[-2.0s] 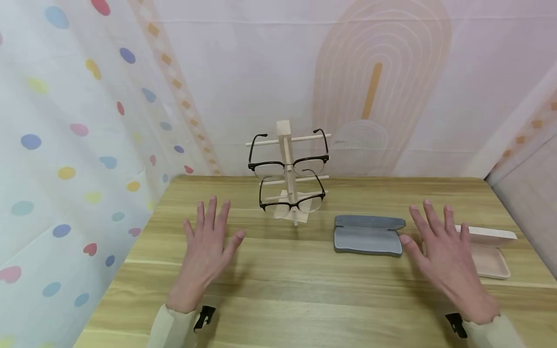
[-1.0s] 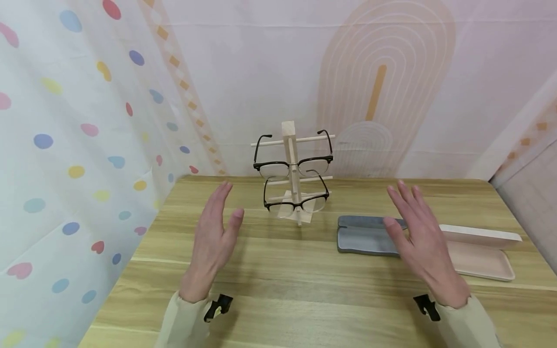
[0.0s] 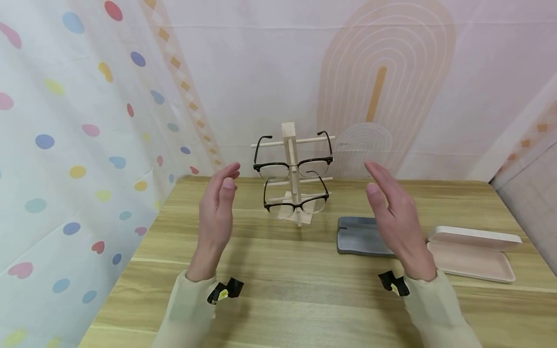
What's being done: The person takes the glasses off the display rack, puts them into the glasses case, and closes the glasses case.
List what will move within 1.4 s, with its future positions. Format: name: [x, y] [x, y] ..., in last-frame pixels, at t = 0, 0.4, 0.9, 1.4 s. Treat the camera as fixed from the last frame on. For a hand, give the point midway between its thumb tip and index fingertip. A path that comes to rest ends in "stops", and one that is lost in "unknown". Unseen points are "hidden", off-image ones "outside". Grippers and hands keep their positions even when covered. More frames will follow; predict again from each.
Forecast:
left hand: [223, 170] [225, 163] [231, 160] [237, 160]
right hand: [353, 173] [344, 163] [334, 156] [326, 155]

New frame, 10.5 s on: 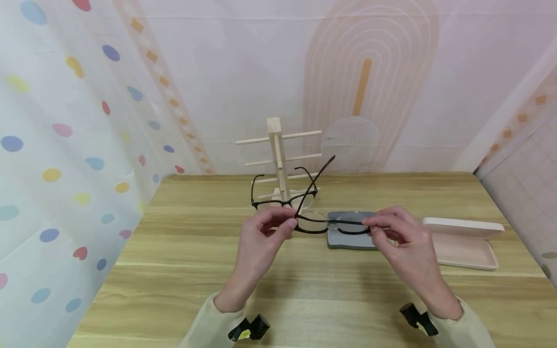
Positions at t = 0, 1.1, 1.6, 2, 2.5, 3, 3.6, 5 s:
black half-rim glasses with metal bridge: [332, 224] [333, 226] [334, 227] [333, 228] [333, 228] [333, 228] [334, 229] [344, 234]
left hand: [284, 217] [285, 222] [287, 224] [286, 225] [286, 226] [288, 228] [288, 229] [297, 234]

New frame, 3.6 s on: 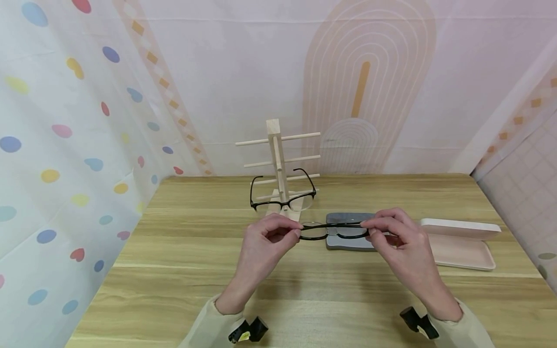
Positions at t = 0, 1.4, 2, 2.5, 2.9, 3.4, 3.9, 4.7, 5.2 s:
black half-rim glasses with metal bridge: [332, 230] [343, 234] [343, 236] [345, 237] [347, 238] [350, 238] [353, 237] [358, 235] [360, 234]
left hand: [287, 230] [296, 235] [295, 234] [297, 234] [300, 233] [303, 232] [306, 230] [313, 230] [315, 227]
right hand: [354, 228] [362, 232] [359, 237] [364, 237] [366, 236] [368, 233] [371, 232] [374, 228] [376, 227]

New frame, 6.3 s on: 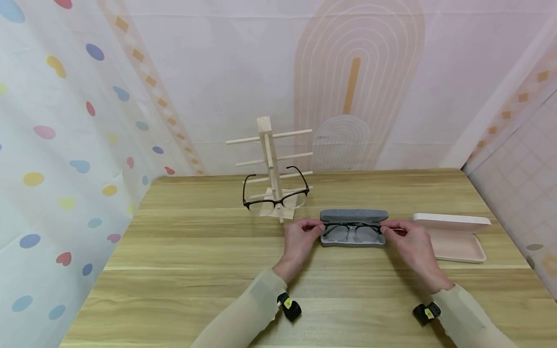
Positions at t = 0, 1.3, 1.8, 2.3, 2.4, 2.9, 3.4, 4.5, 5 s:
left hand: [311, 226] [310, 226] [307, 228] [310, 228] [310, 226] [311, 214] [315, 208] [317, 211] [317, 217]
right hand: [368, 225] [368, 229] [370, 227] [376, 226] [377, 225] [377, 217] [369, 210] [363, 213] [363, 217]

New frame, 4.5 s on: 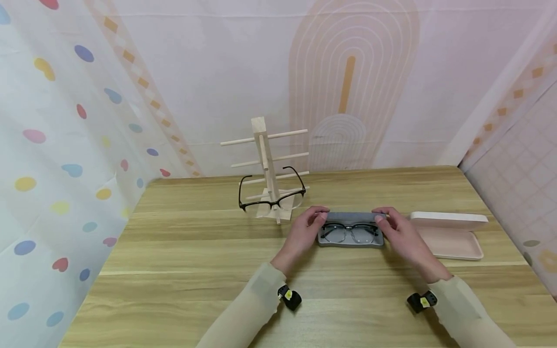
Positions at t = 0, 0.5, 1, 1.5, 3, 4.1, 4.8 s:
left hand: [314, 212] [314, 218] [315, 224] [315, 227] [314, 233] [293, 237] [264, 237]
right hand: [360, 213] [360, 217] [360, 222] [360, 227] [365, 223] [370, 224] [355, 222]

